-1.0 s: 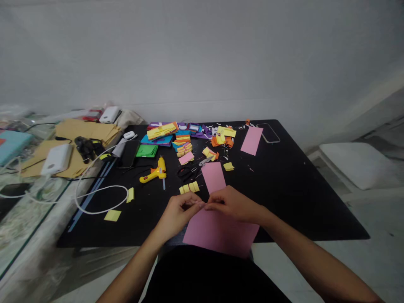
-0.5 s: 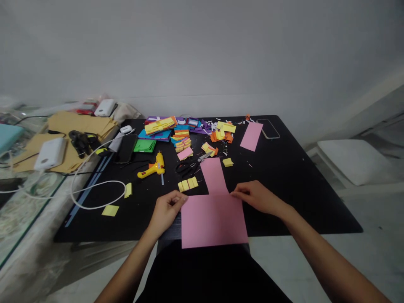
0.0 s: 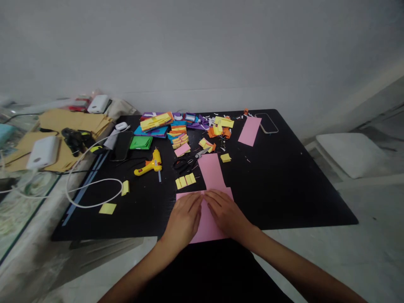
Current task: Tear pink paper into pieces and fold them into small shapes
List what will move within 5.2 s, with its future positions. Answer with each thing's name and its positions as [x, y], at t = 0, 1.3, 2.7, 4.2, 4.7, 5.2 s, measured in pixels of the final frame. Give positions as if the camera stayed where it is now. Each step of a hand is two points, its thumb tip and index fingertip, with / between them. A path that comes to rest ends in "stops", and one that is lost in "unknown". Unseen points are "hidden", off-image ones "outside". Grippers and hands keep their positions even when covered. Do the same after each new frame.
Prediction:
left hand: [198, 207]/[205, 196] [186, 209]/[187, 196] [214, 186]/[212, 193] [175, 193]/[172, 201] [174, 192]/[171, 202] [167, 201]/[170, 203]
right hand: [212, 204]/[201, 197] [194, 191]/[195, 195] [228, 185]/[230, 192] [230, 185]/[234, 192] [230, 184]/[234, 192] [230, 222]/[227, 216]

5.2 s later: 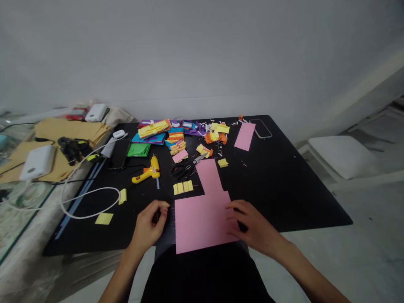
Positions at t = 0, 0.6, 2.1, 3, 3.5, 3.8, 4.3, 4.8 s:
pink paper sheet: [205, 222] [202, 222] [205, 193] [207, 217] [202, 229] [204, 221] stops
left hand: [166, 208]/[169, 210] [178, 217]/[185, 210] [181, 190]/[166, 175] [195, 218]/[198, 220] [180, 201]/[181, 208] [182, 197]/[182, 199] [198, 214]/[200, 200] [191, 214]/[191, 200]
right hand: [230, 227]/[227, 221] [228, 236]/[222, 239] [231, 181]/[239, 172] [224, 212]/[222, 209] [226, 201]/[226, 208] [226, 189]/[224, 192] [206, 208]/[198, 199] [221, 202]/[214, 194]

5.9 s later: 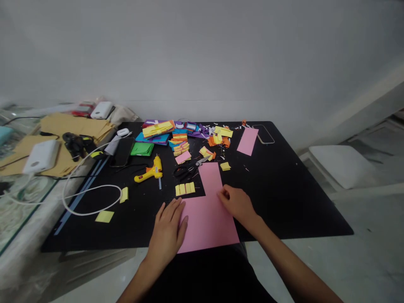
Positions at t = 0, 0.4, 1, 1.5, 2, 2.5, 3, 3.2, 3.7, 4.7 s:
pink paper sheet: [206, 223] [207, 223] [205, 211] [212, 220] [214, 218] [211, 218] [212, 222] [212, 223] stops
left hand: [184, 217]/[186, 203] [186, 220]/[188, 205] [207, 223]/[205, 231] [212, 208]/[206, 223] [194, 207]/[192, 218] [184, 211]/[179, 221] [182, 200]/[174, 214] [183, 203]/[174, 218] [182, 206]/[175, 222] [186, 213]/[177, 230]
right hand: [220, 192]/[223, 198] [227, 192]/[231, 200] [241, 195]/[239, 198] [238, 188]/[230, 183] [237, 193]/[236, 178] [213, 199]/[205, 188] [215, 197]/[207, 185] [215, 197]/[208, 186] [214, 196]/[208, 186] [216, 195]/[211, 184]

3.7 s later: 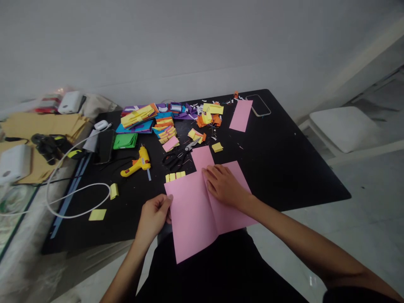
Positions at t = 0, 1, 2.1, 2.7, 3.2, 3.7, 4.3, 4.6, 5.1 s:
pink paper sheet: [207, 209] [205, 209] [187, 204] [177, 203] [182, 186] [171, 126] [170, 149] [173, 157] [168, 155]
left hand: [173, 195]/[169, 211] [177, 202]/[171, 219] [171, 201]/[167, 216] [165, 207]/[157, 222] [166, 192]/[159, 206] [155, 129]/[163, 106] [180, 125]/[179, 115] [180, 124]/[178, 117] [176, 121]/[174, 119]
right hand: [207, 180]/[200, 170] [209, 179]/[203, 168] [215, 181]/[209, 169] [220, 180]/[213, 168] [207, 162]/[206, 155] [183, 102]/[187, 90] [182, 113]/[183, 92] [179, 116]/[182, 103] [176, 120]/[176, 109]

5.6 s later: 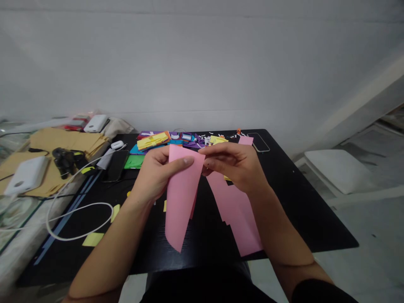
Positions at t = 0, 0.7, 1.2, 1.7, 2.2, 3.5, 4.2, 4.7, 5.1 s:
pink paper sheet: [183, 194] [182, 198] [183, 200] [184, 198] [184, 198] [186, 196] [193, 183] [198, 200] [203, 145]
left hand: [194, 158]/[192, 158] [199, 168]/[192, 171] [199, 168]/[190, 172] [199, 166]/[193, 169] [199, 166]/[193, 169] [182, 145]/[183, 156] [186, 147]/[186, 155] [205, 165]/[201, 168] [172, 148]/[167, 151]
right hand: [204, 164]/[200, 153] [201, 171]/[201, 160] [200, 172]/[201, 162] [201, 170]/[200, 161] [201, 170]/[202, 161] [203, 155]/[208, 157] [209, 149]/[212, 153] [201, 159]/[203, 157] [243, 126]/[243, 131]

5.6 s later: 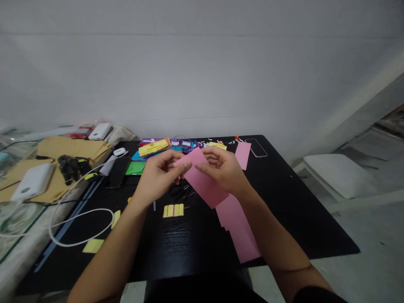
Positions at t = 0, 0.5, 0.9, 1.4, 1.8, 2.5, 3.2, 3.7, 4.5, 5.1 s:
pink paper sheet: [203, 178] [209, 188] [209, 189] [211, 192] [212, 193] [214, 196] stops
left hand: [194, 164]/[189, 165] [200, 171]/[194, 175] [201, 171]/[194, 175] [200, 172]/[194, 174] [199, 173]/[194, 176] [192, 172]/[193, 162] [194, 176]/[194, 166] [195, 177]/[196, 169] stops
right hand: [192, 166]/[195, 155] [195, 166]/[199, 157] [195, 166]/[200, 157] [196, 166]/[200, 157] [196, 167]/[200, 158] [196, 170]/[200, 160] [194, 173]/[200, 163] [194, 173]/[198, 165] stops

